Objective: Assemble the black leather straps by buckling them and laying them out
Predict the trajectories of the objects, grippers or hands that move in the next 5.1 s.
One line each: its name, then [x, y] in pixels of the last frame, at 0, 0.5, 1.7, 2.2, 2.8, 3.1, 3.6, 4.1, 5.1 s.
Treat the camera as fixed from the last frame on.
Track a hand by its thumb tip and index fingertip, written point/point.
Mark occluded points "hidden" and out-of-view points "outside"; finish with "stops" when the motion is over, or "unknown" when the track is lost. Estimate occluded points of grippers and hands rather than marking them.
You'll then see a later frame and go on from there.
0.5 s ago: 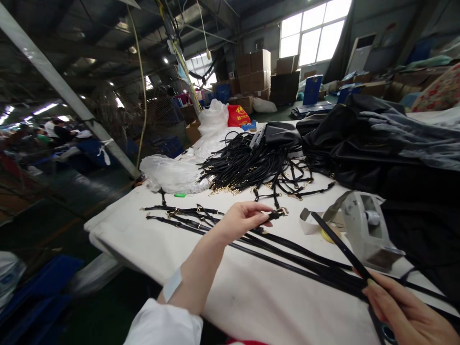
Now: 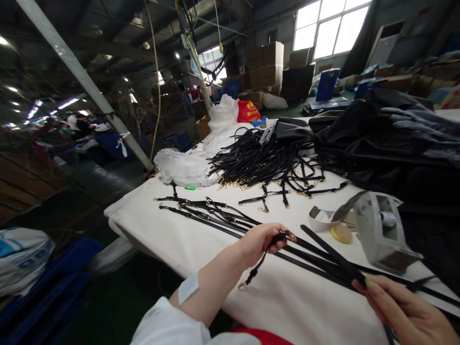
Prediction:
long black leather strap: hidden [344, 267] [402, 278] [400, 279] [404, 273] [402, 273] [403, 272] [403, 280] [407, 280]
short black buckle strap: [262, 259] [290, 267] [328, 259] [337, 266] [341, 265] [337, 263] [338, 263] [336, 262] [334, 261]
left hand: [280, 237]/[292, 241] [300, 228]/[298, 238] [351, 275]/[337, 272] [347, 273]/[347, 280] [334, 275]/[344, 279] [337, 279]/[343, 277] [353, 280]/[344, 279] [349, 271]/[345, 278] [347, 270]/[342, 272]

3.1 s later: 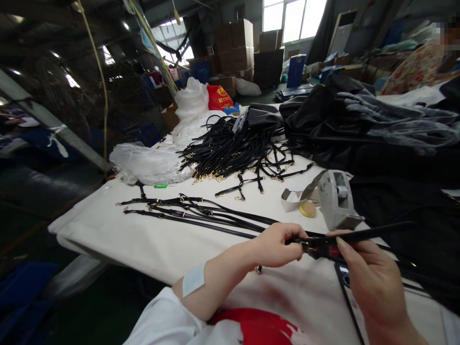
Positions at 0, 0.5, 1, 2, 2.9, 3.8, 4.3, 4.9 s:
long black leather strap: [349, 237] [349, 237] [349, 242] [352, 242] [353, 253] [333, 248] [336, 246] [331, 248]
short black buckle strap: [296, 241] [296, 242] [295, 241] [294, 238] [301, 239] [298, 242] [303, 244] [303, 248]
left hand: [301, 253]/[306, 250] [313, 251]/[306, 252] [309, 244]/[307, 250] [308, 243]/[305, 246] [319, 252]/[313, 239] [322, 257]/[314, 244] [331, 258]/[323, 248] [331, 264]/[320, 249]
right hand: [336, 241]/[331, 237] [337, 240]/[332, 231] [334, 241]/[329, 237] [341, 240]/[334, 236] [363, 247]/[356, 231] [328, 244]/[318, 251] [333, 252]/[326, 262] [328, 254]/[317, 260]

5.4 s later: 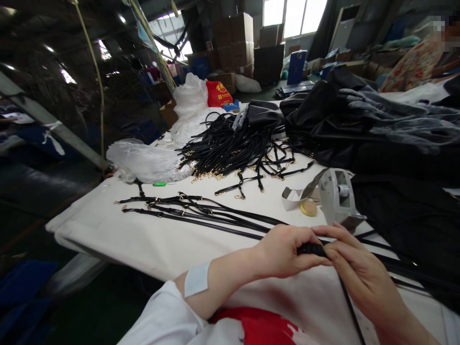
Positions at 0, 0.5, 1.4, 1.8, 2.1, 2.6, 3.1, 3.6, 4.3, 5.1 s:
long black leather strap: [331, 248] [332, 247] [333, 247] [334, 260] [338, 259] [344, 256] [343, 257] [331, 261] [328, 244] [313, 251]
short black buckle strap: [303, 249] [298, 240] [299, 243] [297, 247] [296, 238] [309, 237] [302, 237] [301, 243] [299, 252] [272, 238]
left hand: [333, 270]/[320, 253] [327, 256]/[314, 239] [329, 258]/[313, 243] [324, 261]/[311, 243] [326, 259]/[307, 237] [330, 249]/[316, 235] [330, 248]/[312, 240] [326, 254]/[315, 256] [291, 240]/[295, 219] [287, 255]/[284, 243]
right hand: [327, 254]/[320, 263] [327, 243]/[328, 250] [322, 246]/[321, 247] [315, 260]/[313, 242] [321, 253]/[323, 246] [328, 249]/[330, 242] [328, 251]/[330, 244] [315, 253]/[315, 254] [340, 250]/[339, 241] [314, 247]/[308, 255]

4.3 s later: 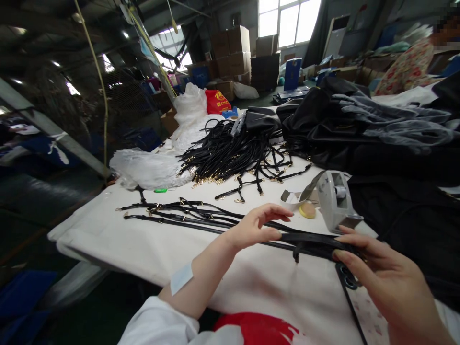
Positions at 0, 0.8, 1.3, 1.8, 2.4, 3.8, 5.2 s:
long black leather strap: [323, 243] [311, 251] [312, 259] [325, 260] [323, 256] [297, 237] [272, 225]
short black buckle strap: [296, 252] [269, 240] [279, 240] [286, 244] [283, 235] [214, 208] [175, 204]
short black buckle strap: [259, 185] [259, 185] [259, 185] [259, 185] [259, 185] [259, 185] [252, 192]
left hand: [287, 240]/[292, 220] [285, 255]/[282, 244] [300, 264]/[292, 247] [315, 274]/[301, 253] [308, 257]/[295, 240] [215, 190]/[209, 206] [252, 212]/[246, 214]
right hand: [336, 250]/[336, 241] [311, 247]/[306, 256] [303, 256]/[310, 273] [306, 252]/[322, 271] [310, 248]/[316, 271] [345, 249]/[341, 245] unknown

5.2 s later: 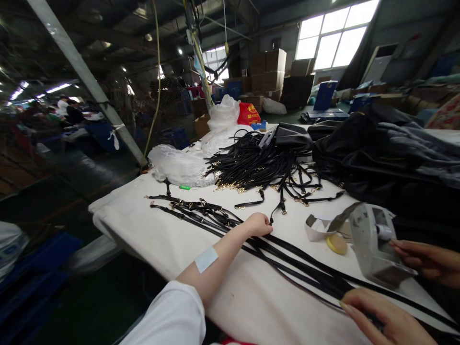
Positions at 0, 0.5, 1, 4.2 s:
short black buckle strap: [277, 209] [278, 207] [287, 214] [276, 213]
left hand: [273, 229]/[267, 230] [284, 202]/[277, 202] [294, 218]/[287, 220] [288, 193]/[287, 198]

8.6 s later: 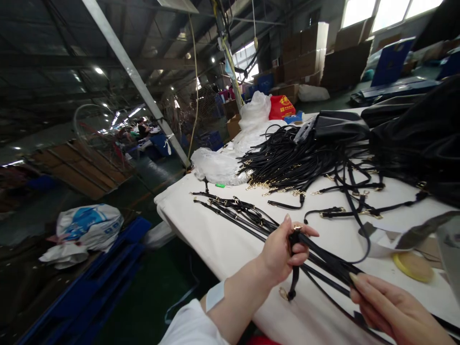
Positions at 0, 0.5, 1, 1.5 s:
long black leather strap: [338, 265] [345, 273] [429, 313] [430, 308]
short black buckle strap: [295, 268] [326, 264] [349, 280] [347, 277]
left hand: [289, 213]/[316, 238] [354, 271]/[349, 268] [348, 286]/[375, 290] [352, 280]/[365, 279]
right hand: [353, 282]/[349, 296] [360, 273]/[347, 270] outside/[413, 283] [426, 294]/[397, 283]

